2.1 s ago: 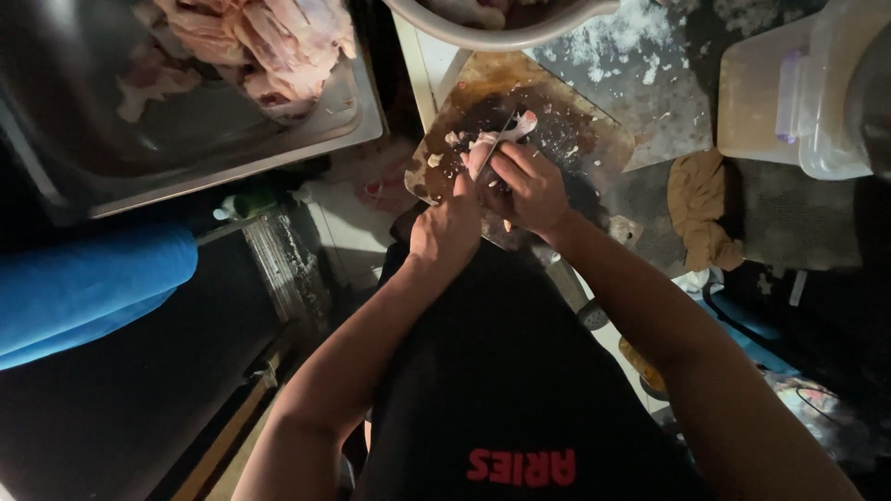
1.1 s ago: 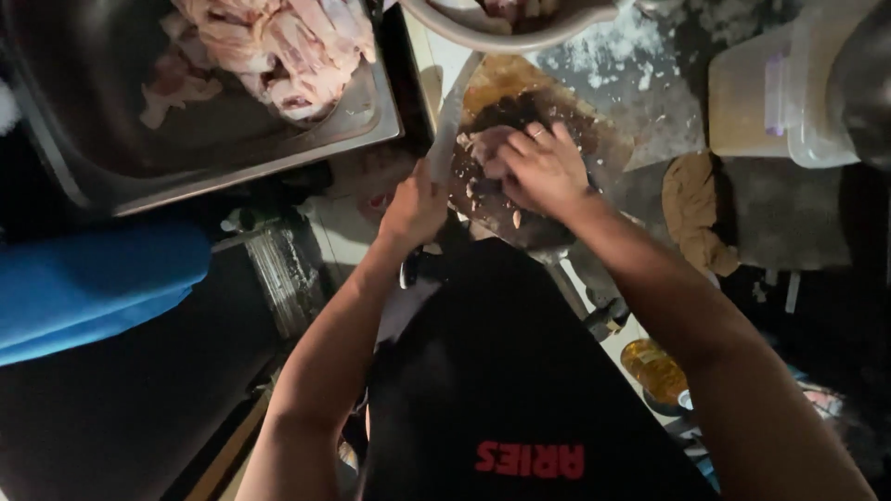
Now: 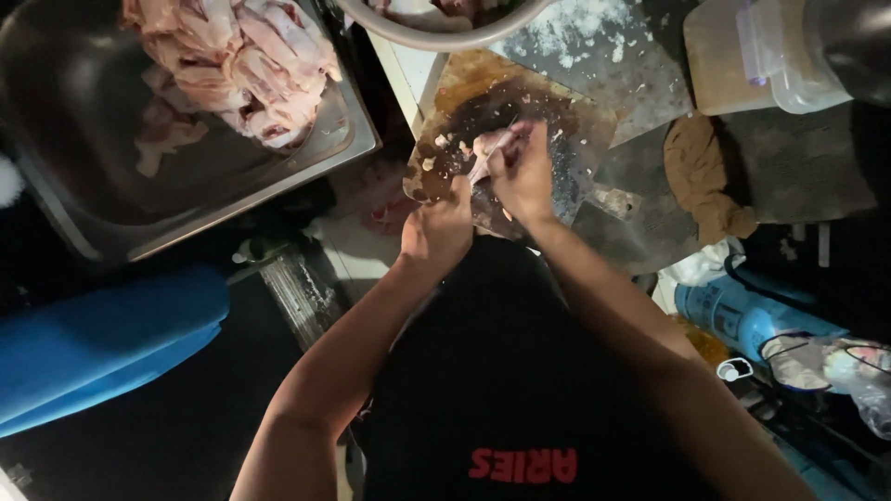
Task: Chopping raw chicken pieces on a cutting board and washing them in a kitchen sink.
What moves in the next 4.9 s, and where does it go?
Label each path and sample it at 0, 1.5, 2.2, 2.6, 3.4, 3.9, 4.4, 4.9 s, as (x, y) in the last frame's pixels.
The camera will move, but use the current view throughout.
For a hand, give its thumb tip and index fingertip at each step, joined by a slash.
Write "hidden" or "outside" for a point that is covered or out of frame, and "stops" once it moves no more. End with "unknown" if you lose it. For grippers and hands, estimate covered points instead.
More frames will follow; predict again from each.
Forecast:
kitchen knife: (480, 164) (494, 132) (436, 176) (406, 199) (392, 213) (436, 190) (440, 189) (455, 189)
raw chicken drumstick: (493, 149) (506, 148) (477, 153) (313, 146) hidden hidden hidden hidden
raw chicken drumstick: hidden hidden hidden hidden outside (499, 142) (498, 161) (497, 151)
left hand: (457, 203)/(460, 191) (485, 180)/(470, 144) (412, 211)/(403, 193) (404, 231)/(398, 217) (389, 255)/(390, 240) (424, 228)/(424, 208) (431, 231)/(426, 200) (445, 247)/(440, 214)
right hand: (490, 145)/(506, 123) (491, 152)/(501, 131) (473, 159)/(500, 155) (339, 107)/(363, 78) outside (514, 160)/(518, 129) (488, 173)/(490, 165) (503, 179)/(495, 168)

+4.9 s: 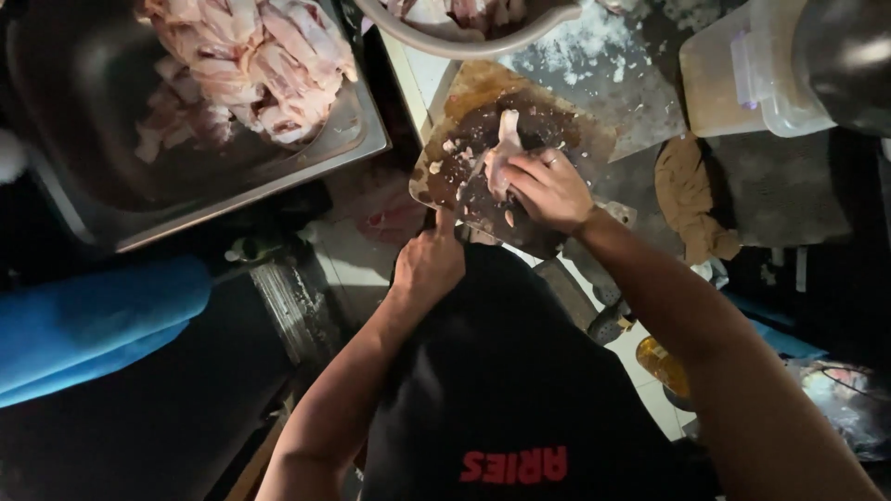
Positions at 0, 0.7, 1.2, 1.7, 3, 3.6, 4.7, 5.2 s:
kitchen knife: (461, 189) (469, 195) (493, 161) (490, 139) (486, 159) (492, 175) (499, 133) (429, 155)
raw chicken drumstick: (504, 154) (492, 158) (494, 147) (493, 140) (493, 172) (491, 167) (504, 153) (468, 172)
left hand: (449, 246)/(445, 213) (464, 241)/(463, 229) (494, 216)/(479, 193) (489, 205)/(468, 169) (481, 208)/(466, 199) (480, 225)/(477, 215) (490, 184)/(482, 190) (428, 182)/(416, 167)
right hand: (508, 182)/(501, 170) (486, 184)/(486, 171) (499, 188)/(493, 163) (497, 205)/(493, 170) (495, 165)/(494, 142) (480, 160)/(485, 153) (493, 162)/(503, 152) (496, 167)/(500, 149)

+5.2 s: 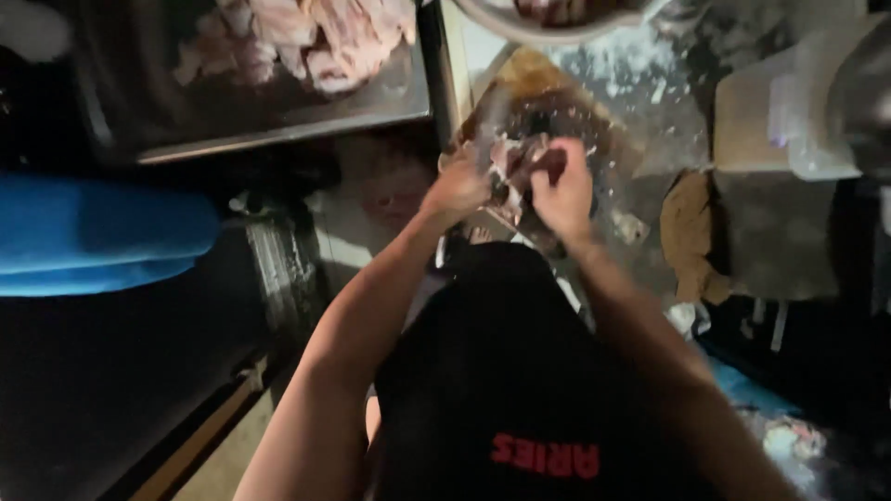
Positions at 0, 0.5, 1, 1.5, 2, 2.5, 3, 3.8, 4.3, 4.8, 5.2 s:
kitchen knife: (480, 142) (416, 183) (438, 190) (430, 217) (426, 210) (480, 178) (461, 201) (474, 188) (517, 184) (530, 201) (530, 202)
raw chicken drumstick: (512, 167) (516, 180) (469, 127) hidden hidden hidden hidden hidden hidden hidden hidden
raw chicken drumstick: hidden hidden hidden hidden outside (576, 138) (576, 145) (545, 173) (556, 175) stops
left hand: (473, 167)/(464, 150) (424, 235)/(421, 225) (438, 252)/(433, 240) (422, 255)/(426, 246) (420, 249)/(418, 249) (469, 219)/(467, 215) (454, 237)/(449, 231) (464, 231)/(459, 225) (487, 232)/(489, 208) (503, 240)/(505, 232) (508, 236)/(508, 230)
right hand: (540, 169)/(548, 152) (330, 126)/(333, 114) (448, 137)/(491, 114) outside outside (575, 168)/(596, 154) (574, 163)/(590, 165) (546, 184)/(539, 169) (555, 195)/(553, 179) stops

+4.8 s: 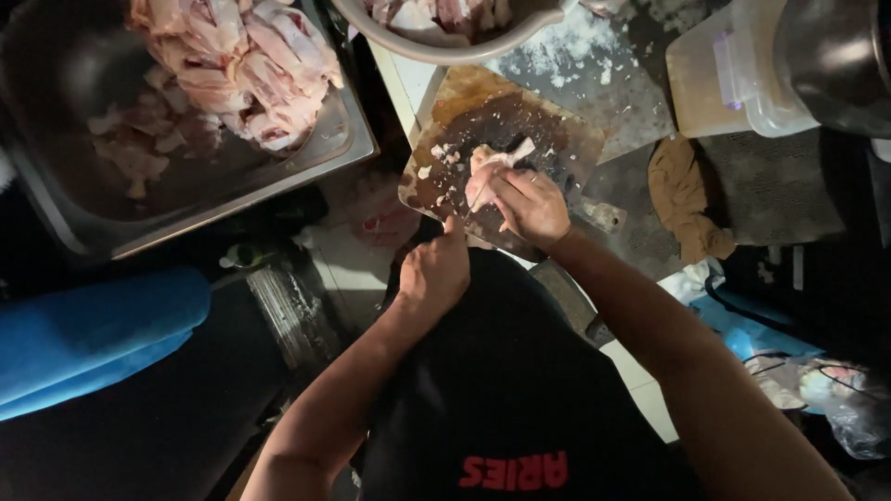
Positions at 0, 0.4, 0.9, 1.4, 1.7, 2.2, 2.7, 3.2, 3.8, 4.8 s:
kitchen knife: (469, 203) (473, 202) (504, 150) (443, 167) (472, 170) (464, 185) (479, 178) (489, 164) (440, 141) (396, 217)
raw chicken drumstick: (491, 171) (489, 173) (498, 159) (487, 167) (490, 172) (482, 169) (481, 169) (488, 162) (196, 130) (196, 130)
left hand: (452, 249)/(453, 240) (459, 242)/(459, 235) (494, 186)/(483, 176) (447, 220)/(449, 194) (464, 222)/(455, 202) (448, 226)/(449, 207) (442, 216)/(443, 204) (467, 197)/(467, 181) (436, 189)/(426, 154) (391, 259)/(390, 234)
right hand: (491, 200)/(488, 184) (490, 195)/(490, 178) (493, 188)/(492, 172) (491, 185)/(502, 168) (492, 189)/(501, 151) (475, 175)/(486, 155) (470, 165)/(487, 151) (485, 178)/(490, 162) (498, 180)/(517, 157) outside

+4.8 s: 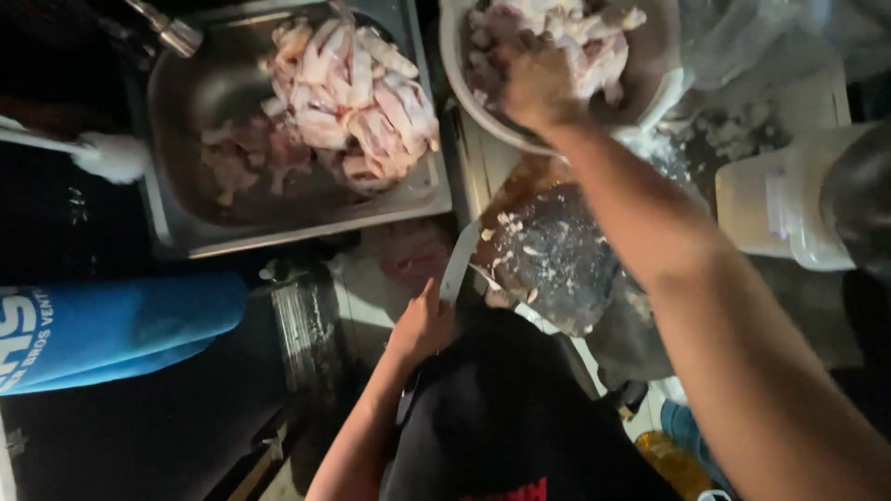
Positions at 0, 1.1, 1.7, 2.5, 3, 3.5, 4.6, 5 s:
kitchen knife: (455, 270) (495, 257) (492, 258) (519, 261) (527, 268) (546, 236) (520, 236) (508, 250)
raw chicken drumstick: hidden (555, 230) (546, 240) (545, 243) (540, 241) (541, 236) (541, 237) (529, 240)
left hand: (445, 308)/(445, 284) (475, 290)/(477, 263) (477, 293)/(477, 272) (503, 304)/(504, 271) (506, 299)/(505, 292) (527, 273)/(527, 262) (509, 284)/(499, 262) (498, 291)/(498, 271)
right hand: (503, 83)/(497, 55) (566, 252)/(571, 214) (541, 253)/(535, 240) (541, 263)/(542, 252) (540, 263)/(543, 250) (542, 262)/(543, 249) (531, 252)/(552, 242) (526, 240)/(535, 223)

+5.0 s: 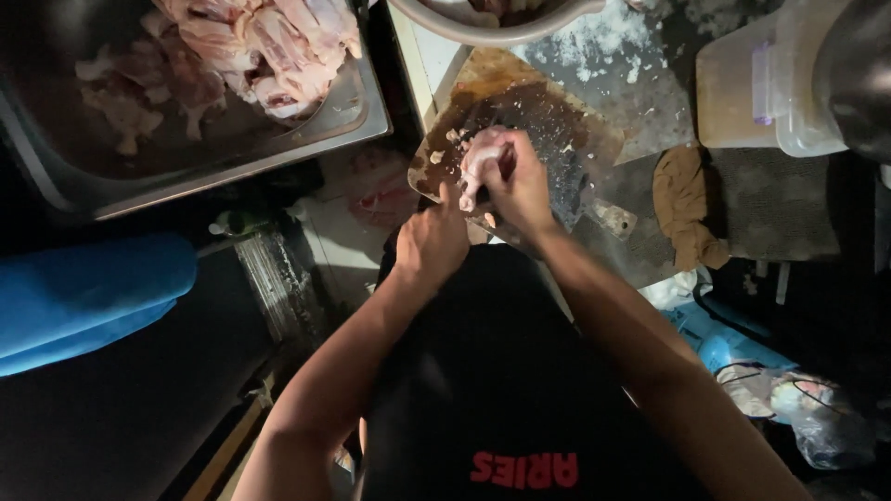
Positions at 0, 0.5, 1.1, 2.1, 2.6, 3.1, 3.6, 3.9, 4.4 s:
kitchen knife: (458, 174) (472, 169) (475, 170) (419, 122) (400, 194) (391, 209) (384, 208) (424, 188) (455, 190)
raw chicken drumstick: (482, 160) (474, 154) (481, 157) (479, 153) (498, 129) (196, 83) stops
raw chicken drumstick: hidden hidden hidden hidden hidden hidden outside (632, 22) (530, 137)
left hand: (451, 222)/(450, 199) (463, 213)/(452, 192) (459, 229)/(456, 214) (432, 183)/(422, 175) (401, 237)/(395, 224) (388, 255)/(386, 232) (381, 252)/(382, 251) (411, 235)/(414, 212) (441, 234)/(442, 222)
right hand: (477, 159)/(487, 139) (462, 146)/(472, 132) (472, 161)/(488, 143) (507, 148)/(533, 134) (465, 137)/(472, 135) outside outside (598, 33)/(627, 1) (524, 140)/(552, 139)

